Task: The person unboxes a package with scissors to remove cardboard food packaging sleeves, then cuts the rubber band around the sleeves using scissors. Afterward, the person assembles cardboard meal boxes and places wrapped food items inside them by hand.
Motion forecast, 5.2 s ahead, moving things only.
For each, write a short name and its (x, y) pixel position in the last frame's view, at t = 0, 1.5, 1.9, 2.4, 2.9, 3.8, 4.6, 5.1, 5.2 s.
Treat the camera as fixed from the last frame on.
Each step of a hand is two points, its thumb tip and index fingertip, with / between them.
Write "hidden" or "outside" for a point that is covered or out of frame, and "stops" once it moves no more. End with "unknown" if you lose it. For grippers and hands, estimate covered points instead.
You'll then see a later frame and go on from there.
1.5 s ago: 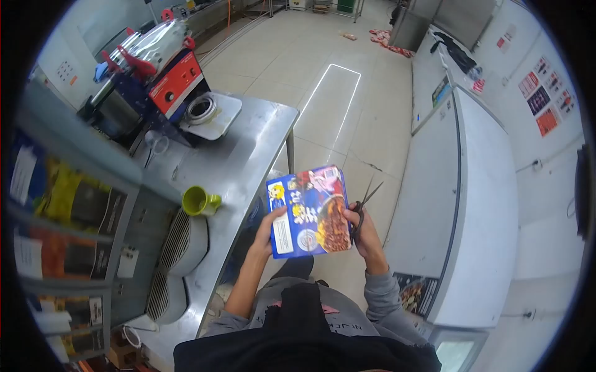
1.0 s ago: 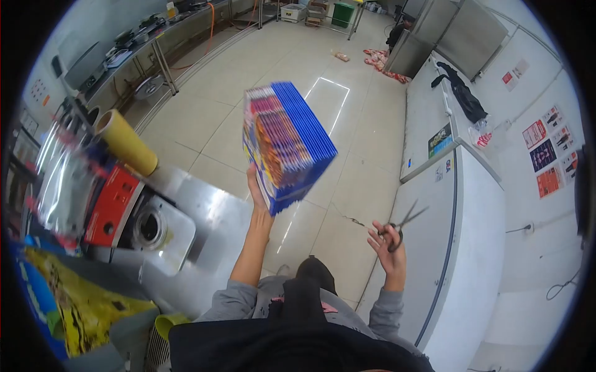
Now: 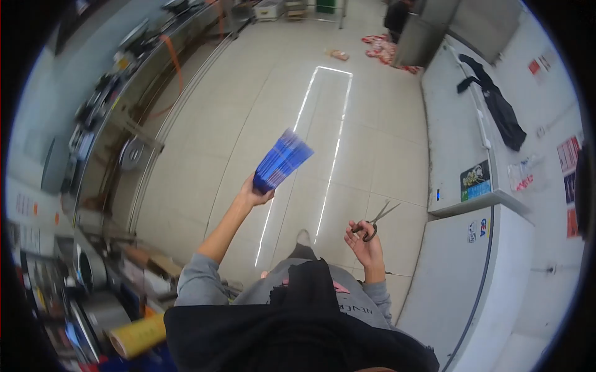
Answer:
bundle of blue printed cardboard sleeves: (281, 162) (267, 144) (267, 146) (267, 148) (270, 141) (278, 121) (321, 123) (343, 134) (343, 139)
black-handled scissors: (372, 223) (393, 222) (390, 218) (388, 213) (381, 206) (382, 198) (383, 199) stops
left hand: (260, 171)/(266, 174) (262, 135)/(264, 145) (261, 138)/(266, 148) (259, 141)/(262, 150) (262, 133)/(264, 143) (256, 119)/(270, 124) (317, 111)/(347, 123) (328, 115)/(342, 126) (329, 120)/(342, 132)
right hand: (364, 223)/(361, 224) (386, 218)/(382, 219) (383, 214)/(379, 215) (381, 210)/(377, 212) (373, 202)/(370, 204) (374, 195)/(370, 197) (375, 197)/(372, 199) stops

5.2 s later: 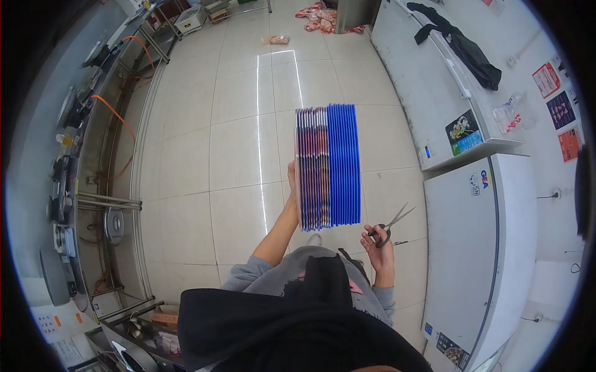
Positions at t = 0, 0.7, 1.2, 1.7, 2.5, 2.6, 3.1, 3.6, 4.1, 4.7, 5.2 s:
bundle of blue printed cardboard sleeves: (328, 166) (387, 227) (458, 322) (492, 311) (515, 319) (514, 323) (499, 357) outside outside outside outside
black-handled scissors: (387, 227) (475, 253) (504, 321) (494, 331) (508, 342) (506, 346) outside outside outside outside outside
left hand: (306, 153)/(323, 155) (372, 198)/(380, 199) (446, 293)/(436, 297) (508, 306)/(495, 310) (519, 317)/(511, 325) (517, 322)/(509, 329) (501, 357)/(493, 362) outside outside outside outside
right hand: (379, 228)/(376, 228) (465, 255)/(459, 235) (500, 320)/(500, 310) (496, 320)/(494, 320) (512, 330)/(508, 335) (511, 333)/(506, 339) (492, 367)/outside outside outside outside outside

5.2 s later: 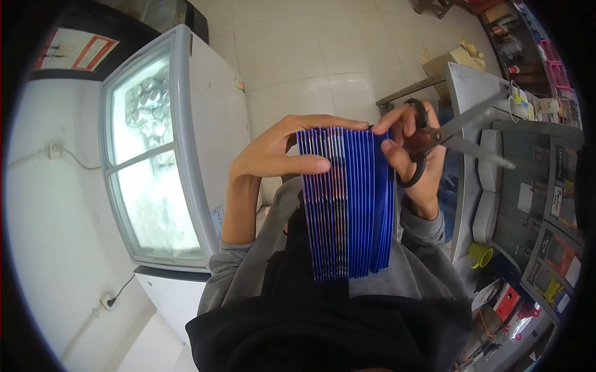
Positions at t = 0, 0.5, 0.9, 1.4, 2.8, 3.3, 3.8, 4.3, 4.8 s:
bundle of blue printed cardboard sleeves: (346, 202) (332, 49) outside outside hidden hidden hidden hidden hidden
black-handled scissors: (437, 136) (415, 13) outside outside hidden hidden hidden hidden hidden
left hand: (327, 171)/(355, 133) (319, 21)/(346, 15) outside outside unknown
right hand: (381, 143)/(408, 131) (360, 19)/(387, 10) outside outside unknown

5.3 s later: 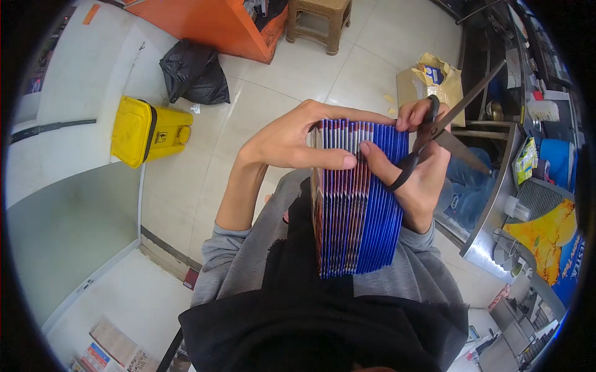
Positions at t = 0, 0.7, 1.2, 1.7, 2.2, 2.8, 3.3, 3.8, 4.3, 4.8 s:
bundle of blue printed cardboard sleeves: (359, 196) (346, 203) (342, 208) (344, 212) (353, 218) (354, 212) (395, 161) (439, 117) (404, 26) outside
black-handled scissors: (434, 130) (418, 131) (402, 130) (399, 126) (396, 131) (380, 120) (407, 70) (429, 44) (436, 16) outside
left hand: (353, 168)/(379, 123) (339, 176)/(365, 123) (342, 194)/(359, 129) (342, 191)/(366, 134) (344, 195)/(368, 141) (349, 183)/(368, 142) (394, 140)/(395, 117) (438, 92)/(435, 69) outside/(391, 6) outside
right hand: (368, 145)/(413, 119) (352, 150)/(398, 116) (343, 152)/(391, 108) (344, 156)/(387, 106) (346, 160)/(386, 110) (348, 152)/(383, 100) (389, 111)/(417, 62) (426, 69)/(441, 39) (428, 14)/(426, 18) outside

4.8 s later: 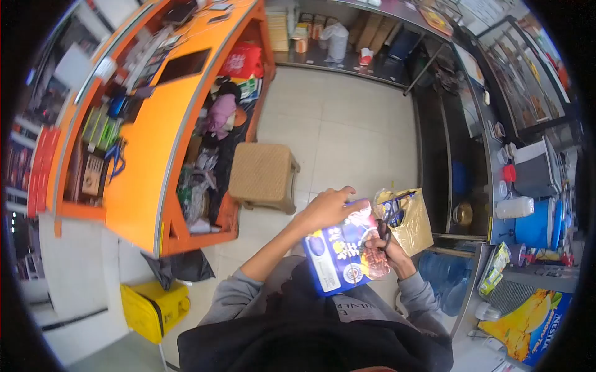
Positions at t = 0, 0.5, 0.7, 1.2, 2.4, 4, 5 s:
bundle of blue printed cardboard sleeves: (346, 250) (439, 58) (427, 32) (399, 6) outside (405, 2) (406, 5)
black-handled scissors: (384, 226) (420, 77) (422, 46) (420, 5) (426, 8) hidden hidden
left hand: (364, 204)/(348, 193) (444, 68)/(421, 41) (430, 41)/(412, 18) (389, 10)/(385, 15) (399, 2)/(395, 6) unknown
right hand: (367, 243)/(371, 230) (438, 92)/(424, 82) (427, 59)/(413, 52) (408, 19)/(414, 23) (427, 18)/(428, 20) unknown

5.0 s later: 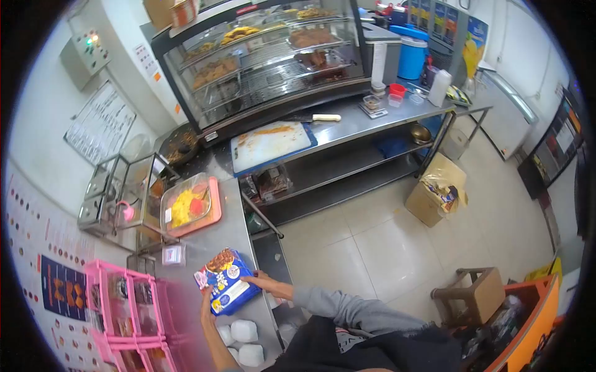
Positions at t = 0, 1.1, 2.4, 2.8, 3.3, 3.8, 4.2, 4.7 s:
bundle of blue printed cardboard sleeves: (226, 281) (483, 315) (503, 178) (503, 168) (498, 129) (475, 138) (488, 150) (492, 151)
left hand: (213, 286)/(217, 283) (478, 309)/(478, 285) (373, 123)/(374, 133) (366, 126)/(365, 134) (368, 123)/(371, 132) (369, 124)/(372, 132) (428, 143)/(427, 144) (485, 130)/(488, 142)
right hand: (242, 277)/(257, 272) (471, 340)/(472, 327) (502, 199)/(497, 191) (503, 189)/(500, 181) (506, 150)/(502, 142) (486, 159)/(479, 152) (492, 171)/(486, 166) (491, 181)/(486, 181)

